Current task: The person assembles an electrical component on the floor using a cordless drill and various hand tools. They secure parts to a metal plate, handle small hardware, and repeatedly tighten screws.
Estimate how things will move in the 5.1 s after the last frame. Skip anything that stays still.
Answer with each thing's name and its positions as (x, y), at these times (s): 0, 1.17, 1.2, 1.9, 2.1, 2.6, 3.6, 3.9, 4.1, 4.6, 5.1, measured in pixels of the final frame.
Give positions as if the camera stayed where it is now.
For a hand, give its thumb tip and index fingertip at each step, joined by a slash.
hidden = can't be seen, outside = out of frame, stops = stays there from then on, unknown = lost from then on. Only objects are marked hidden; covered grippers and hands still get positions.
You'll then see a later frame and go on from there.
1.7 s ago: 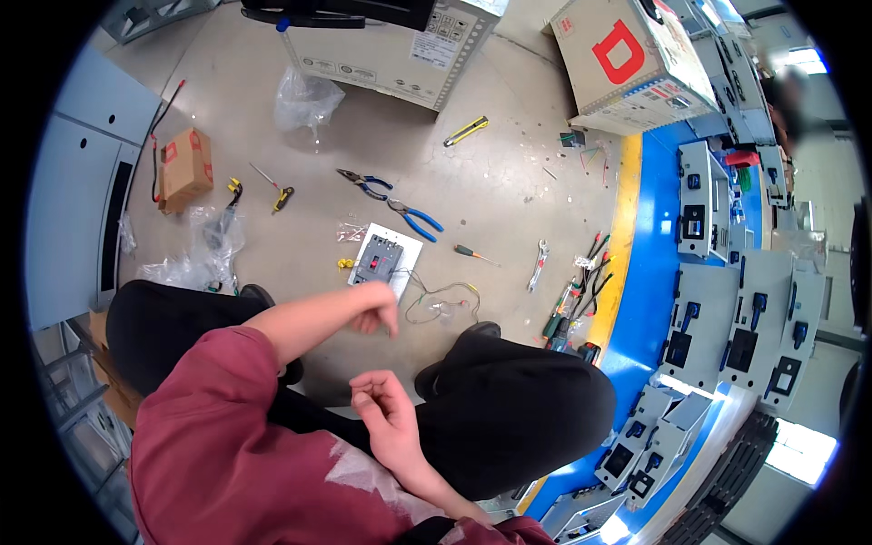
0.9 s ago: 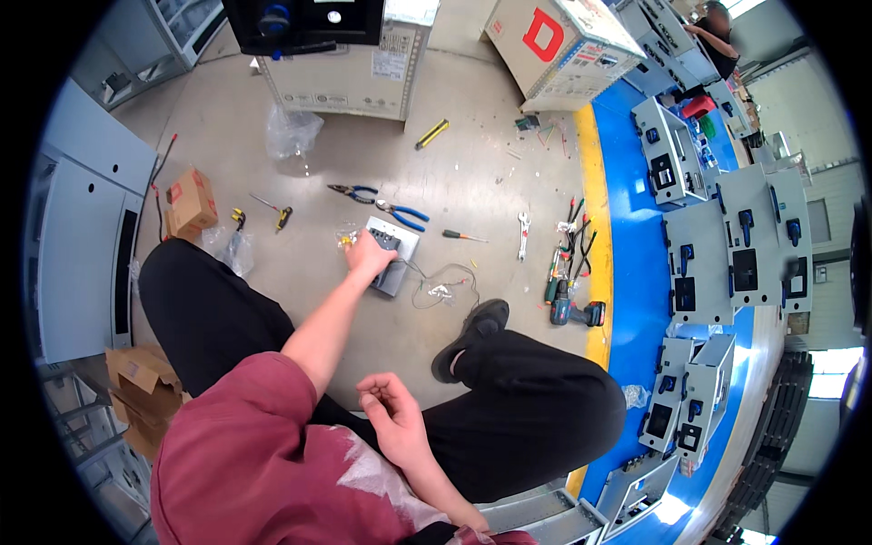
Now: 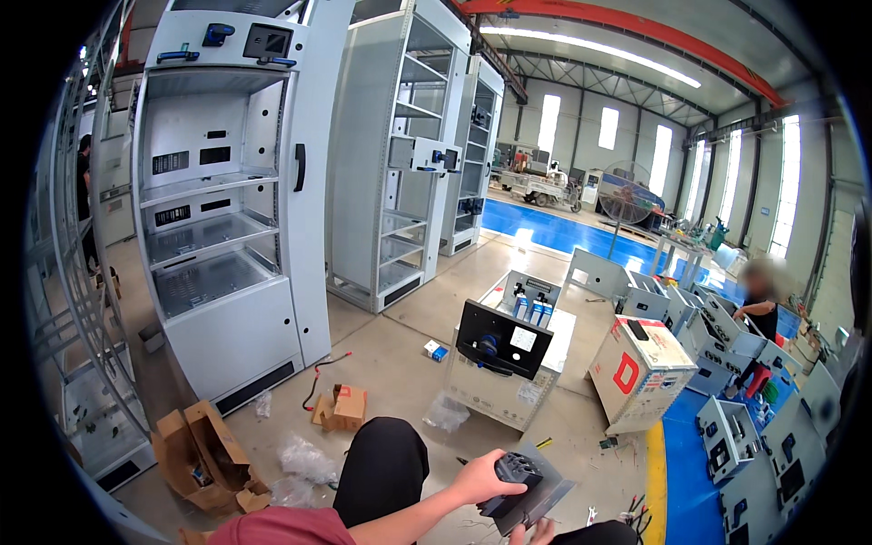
gray circuit breaker on metal plate: (523, 488) (450, 488) (451, 490) (542, 469) (542, 462) (537, 439) (554, 472) (555, 467) (546, 470) (533, 484) (529, 484)
blue and black cordless drill: outside outside outside outside outside outside outside outside outside (567, 528) (562, 519)
left hand: (523, 489)/(508, 459) (512, 513)/(500, 483) (514, 514)/(503, 483) (466, 486)/(502, 497) (461, 488)/(500, 499) (441, 447)/(469, 446) (491, 469)/(492, 480) (499, 481)/(494, 484) (496, 485)/(488, 487) (489, 508)/(485, 514) (488, 504)/(493, 519)
right hand: (516, 527)/(549, 521) (512, 531)/(521, 522) (513, 531)/(523, 522) (532, 523)/(529, 518) (524, 525)/(524, 524) (502, 504)/(532, 492) outside outside outside outside (553, 540)/(557, 538)

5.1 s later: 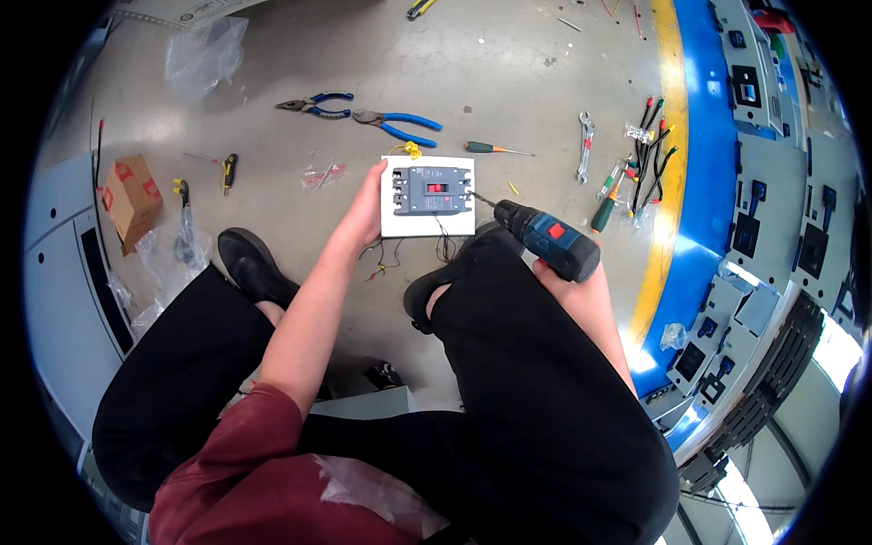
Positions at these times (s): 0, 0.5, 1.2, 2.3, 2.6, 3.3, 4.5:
blue and black cordless drill: (553, 243) (489, 171) (468, 173) (448, 155) (440, 155) (405, 174) (398, 167)
left hand: (387, 159)/(414, 172) (383, 189)/(407, 189) (405, 190)/(420, 180) (403, 188)/(420, 184) (384, 177)/(419, 179) (392, 169)/(414, 196) (392, 166)/(412, 194)
right hand: (539, 267)/(545, 251) (489, 205)/(493, 186) (501, 202)/(496, 178) (488, 188)/(492, 176) (486, 185)/(488, 177) (459, 191)/(464, 175) (449, 176)/(458, 164)

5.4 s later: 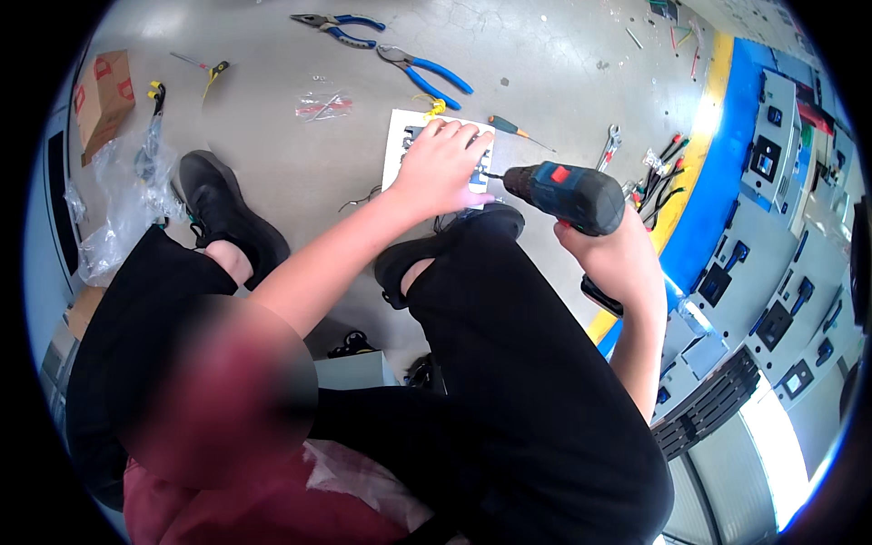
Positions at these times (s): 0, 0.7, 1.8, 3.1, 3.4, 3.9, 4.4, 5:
gray circuit breaker on metal plate: (439, 159) (441, 159) (438, 158) (491, 178) (432, 154) (480, 179) (430, 152) (437, 157)
blue and black cordless drill: (572, 198) (554, 177) (527, 161) (449, 137) (411, 152) (544, 183) (578, 231) (565, 269)
left hand: (487, 186)/(491, 137) (486, 176)/(487, 137) (492, 185)/(480, 140) (470, 146)/(459, 153) (432, 167)/(413, 169) (513, 238)/(511, 173) (404, 135)/(392, 134) (450, 150)/(422, 117)
right hand: (566, 227)/(573, 216) (563, 213)/(570, 209) (561, 194)/(564, 187) (533, 197)/(524, 178) (473, 147)/(453, 148) (519, 235)/(514, 190) (552, 242)/(558, 238) (538, 287)/(543, 285)

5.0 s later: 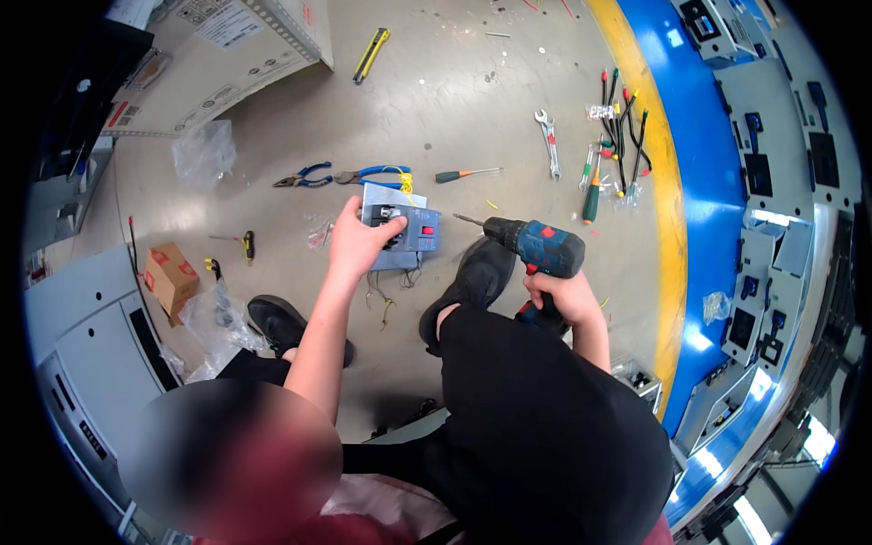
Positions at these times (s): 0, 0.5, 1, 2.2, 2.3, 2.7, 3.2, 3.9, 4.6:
gray circuit breaker on metal plate: (402, 229) (383, 224) (383, 219) (414, 233) (403, 232) (393, 236) (391, 239) (390, 236) (403, 235)
blue and black cordless drill: (544, 253) (515, 258) (511, 252) (540, 247) (535, 245) (533, 250) (504, 234) (487, 240) (561, 264)
left hand: (402, 220)/(378, 209) (370, 207)/(361, 194) (369, 201)/(362, 190) (411, 251)/(420, 237) (406, 256)/(415, 242) (395, 245)/(414, 240) (398, 218)/(424, 217) (398, 218)/(421, 220) (408, 223)/(431, 232)
right hand: (529, 282)/(533, 278) (500, 279)/(505, 281) (497, 276)/(484, 261) (534, 268)/(517, 261) (529, 264)/(509, 259) (524, 273)/(509, 265) (510, 261)/(505, 248) (506, 266)/(508, 250) (557, 289)/(563, 278)

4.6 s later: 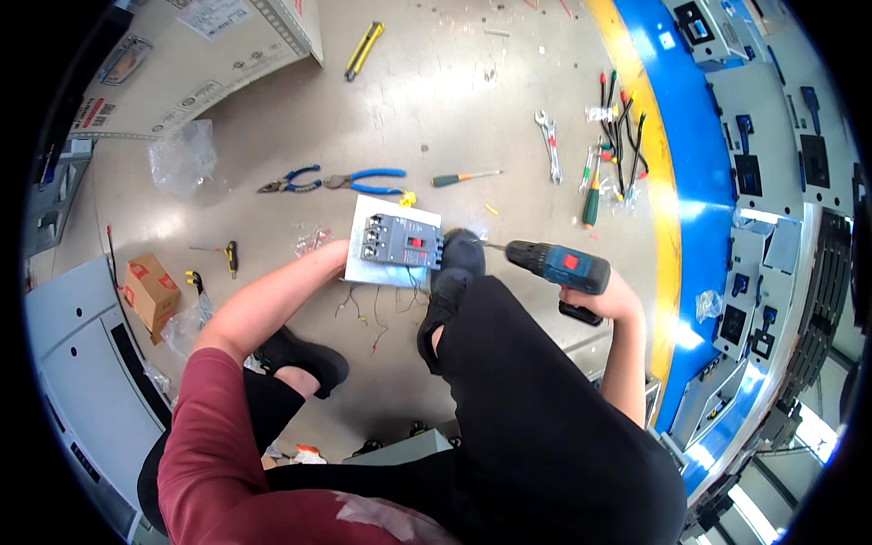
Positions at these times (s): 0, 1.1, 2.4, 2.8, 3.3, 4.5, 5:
gray circuit breaker on metal plate: (398, 243) (402, 185) (403, 216) (458, 144) (776, 37) hidden hidden
left hand: (403, 230)/(427, 239) (400, 207)/(422, 227) (386, 221)/(388, 219) (416, 204)/(416, 191) unknown
right hand: (564, 296)/(569, 285) (438, 206)/(462, 161) (484, 230)/(465, 253) (490, 199)/(530, 106) unknown

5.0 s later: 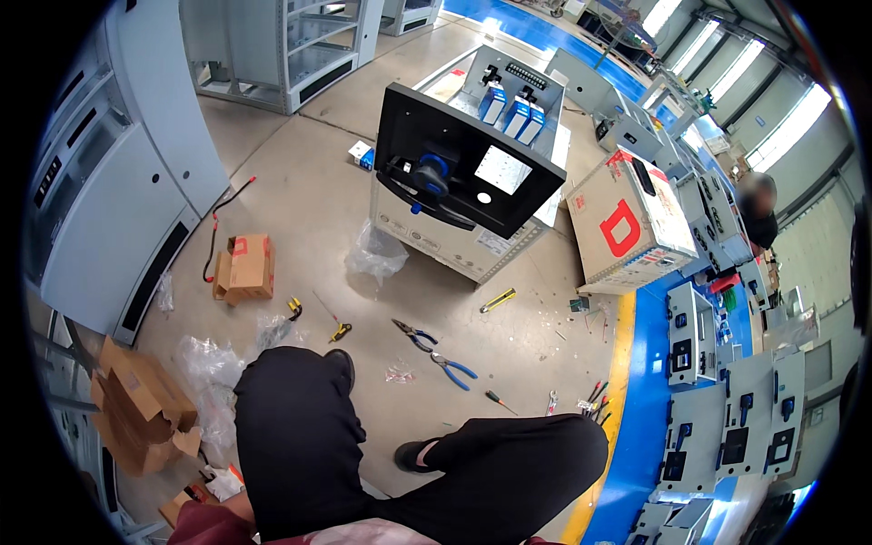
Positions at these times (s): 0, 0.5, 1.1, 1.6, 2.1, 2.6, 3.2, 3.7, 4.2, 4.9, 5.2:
gray circuit breaker on metal plate: hidden hidden hidden hidden (453, 328) (403, 351) (427, 343) hidden hidden hidden hidden
left hand: (288, 444)/(289, 448) (303, 420)/(305, 424) (335, 428)/(342, 428) (337, 427)/(341, 427) (321, 358)/(315, 350) (327, 341)/(322, 332) (305, 394)/(301, 396) (267, 486)/(267, 492) (216, 493)/(197, 492) (163, 383)/(162, 385) (165, 404)/(166, 406)
right hand: (409, 400)/(422, 397) (410, 385)/(426, 381) (448, 371)/(467, 362) (487, 371)/(508, 369) (448, 341)/(470, 324) (410, 364)/(418, 336) (449, 366)/(464, 352) (445, 357)/(457, 347) (374, 362)/(379, 346) (390, 351)/(396, 339) (427, 346)/(433, 336)

